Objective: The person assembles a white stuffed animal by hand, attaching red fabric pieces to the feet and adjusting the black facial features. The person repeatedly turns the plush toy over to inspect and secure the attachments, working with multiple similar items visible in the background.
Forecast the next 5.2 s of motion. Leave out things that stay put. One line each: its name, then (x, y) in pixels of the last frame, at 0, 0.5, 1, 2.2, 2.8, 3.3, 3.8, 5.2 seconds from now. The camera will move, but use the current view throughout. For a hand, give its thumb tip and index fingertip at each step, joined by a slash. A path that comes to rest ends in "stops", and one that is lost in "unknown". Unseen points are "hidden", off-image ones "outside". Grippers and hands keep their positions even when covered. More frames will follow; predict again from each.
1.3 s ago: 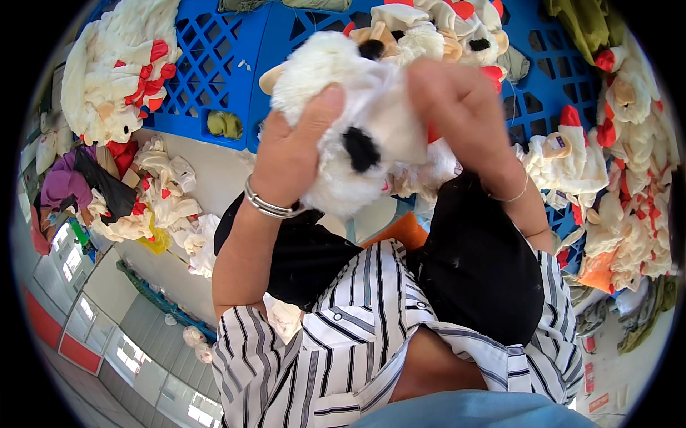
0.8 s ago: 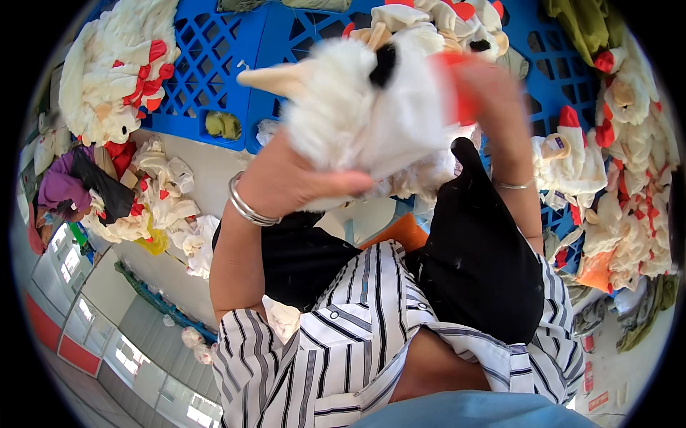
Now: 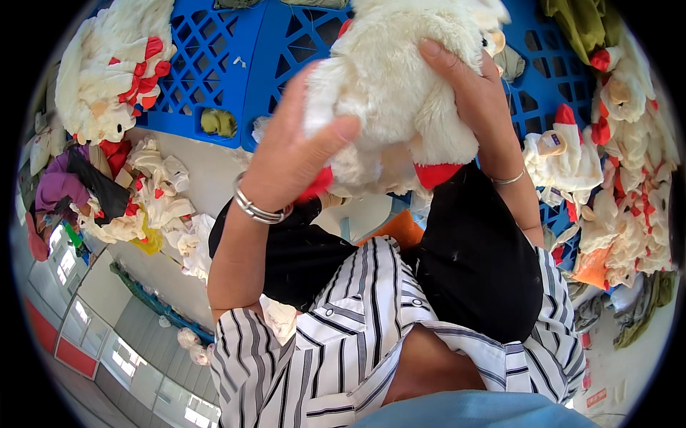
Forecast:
white plush lamb with red feet: (397, 86) (353, 85) (358, 62) (390, 63) (354, 93) (390, 107) (386, 96) (369, 147)
left hand: (358, 121)/(328, 66) (211, 77)/(214, 60) (266, 79)/(258, 57) (217, 99)/(216, 78) (258, 92)/(277, 90) (262, 92)/(287, 93) (366, 149)/(354, 78) (262, 139)/(264, 111)
right hand: (426, 50)/(417, 34) (406, 119)/(408, 102) (512, 59)/(496, 26) (589, 63)/(578, 49) (377, 127)/(371, 118) (426, 24)/outside (391, 70)/(382, 52) (440, 134)/(404, 53)

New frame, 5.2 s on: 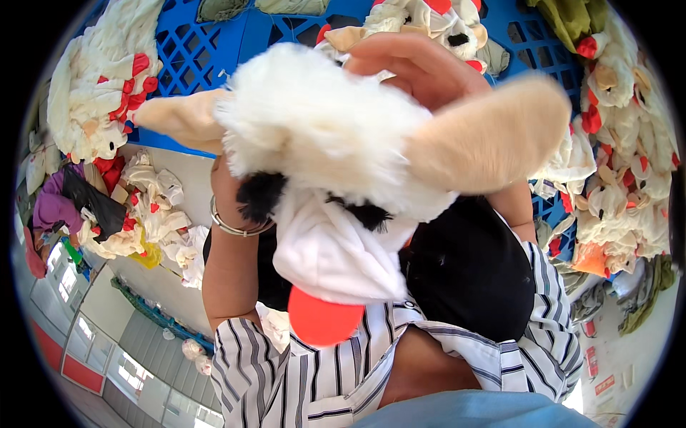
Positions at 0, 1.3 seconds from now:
white plush lamb with red feet: (338, 160) (310, 111)
left hand: (244, 154)/(245, 127) (156, 103)/(175, 67)
right hand: (408, 142)/(367, 62) (368, 120)/(358, 119)

